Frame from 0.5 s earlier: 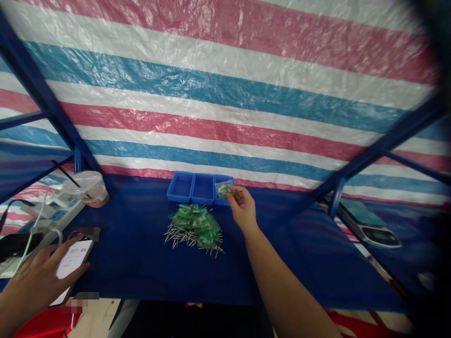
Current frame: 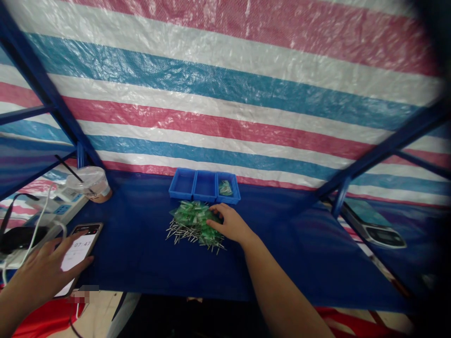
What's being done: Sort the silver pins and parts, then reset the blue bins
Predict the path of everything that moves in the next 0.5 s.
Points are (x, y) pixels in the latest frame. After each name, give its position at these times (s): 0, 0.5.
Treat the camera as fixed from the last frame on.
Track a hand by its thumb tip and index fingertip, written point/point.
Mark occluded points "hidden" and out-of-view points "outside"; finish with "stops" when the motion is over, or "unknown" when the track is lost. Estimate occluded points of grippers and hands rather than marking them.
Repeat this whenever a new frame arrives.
right hand: (210, 221)/(209, 212) (217, 209)/(217, 205)

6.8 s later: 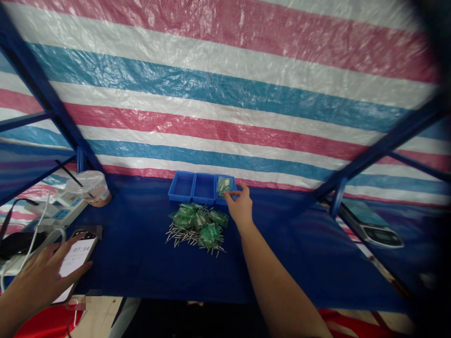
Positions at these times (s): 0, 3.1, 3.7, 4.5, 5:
small green parts bag: hidden hidden (201, 215) (225, 187) (226, 186)
right hand: (227, 192)/(238, 184) (225, 199)/(224, 199) (202, 220)/(203, 211) (233, 195)/(231, 187) (222, 203)/(218, 201)

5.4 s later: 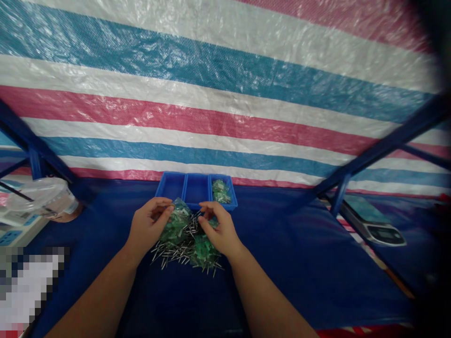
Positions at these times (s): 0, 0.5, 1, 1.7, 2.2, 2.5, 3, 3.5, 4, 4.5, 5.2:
small green parts bag: (179, 215) (216, 193) (220, 190) (220, 190) hidden hidden hidden hidden hidden hidden hidden
small green parts bag: hidden hidden hidden (187, 221) (219, 190) (218, 191) (217, 193) (217, 193) hidden hidden hidden
small green parts bag: hidden hidden hidden hidden hidden hidden (177, 225) (177, 225) (219, 192) stops
small green parts bag: hidden hidden hidden hidden hidden hidden hidden hidden hidden (174, 232) (183, 223)
left hand: (173, 208)/(172, 204) (177, 218)/(179, 214) (178, 224)/(179, 220) (181, 213)/(184, 215) (179, 223)/(180, 219) (178, 222)/(178, 220) (176, 221)/(179, 218) (179, 212)/(173, 212) (183, 231)/(184, 225) (180, 241)/(184, 229) (182, 213)/(179, 215)
right hand: (202, 218)/(199, 207) (218, 209)/(216, 197) (217, 207)/(216, 202) (199, 220)/(195, 220) (228, 199)/(225, 197) (225, 200)/(225, 198) (214, 207)/(213, 208) (188, 228)/(184, 214) (226, 198)/(224, 197) (228, 200)/(228, 192) (187, 228)/(184, 217)

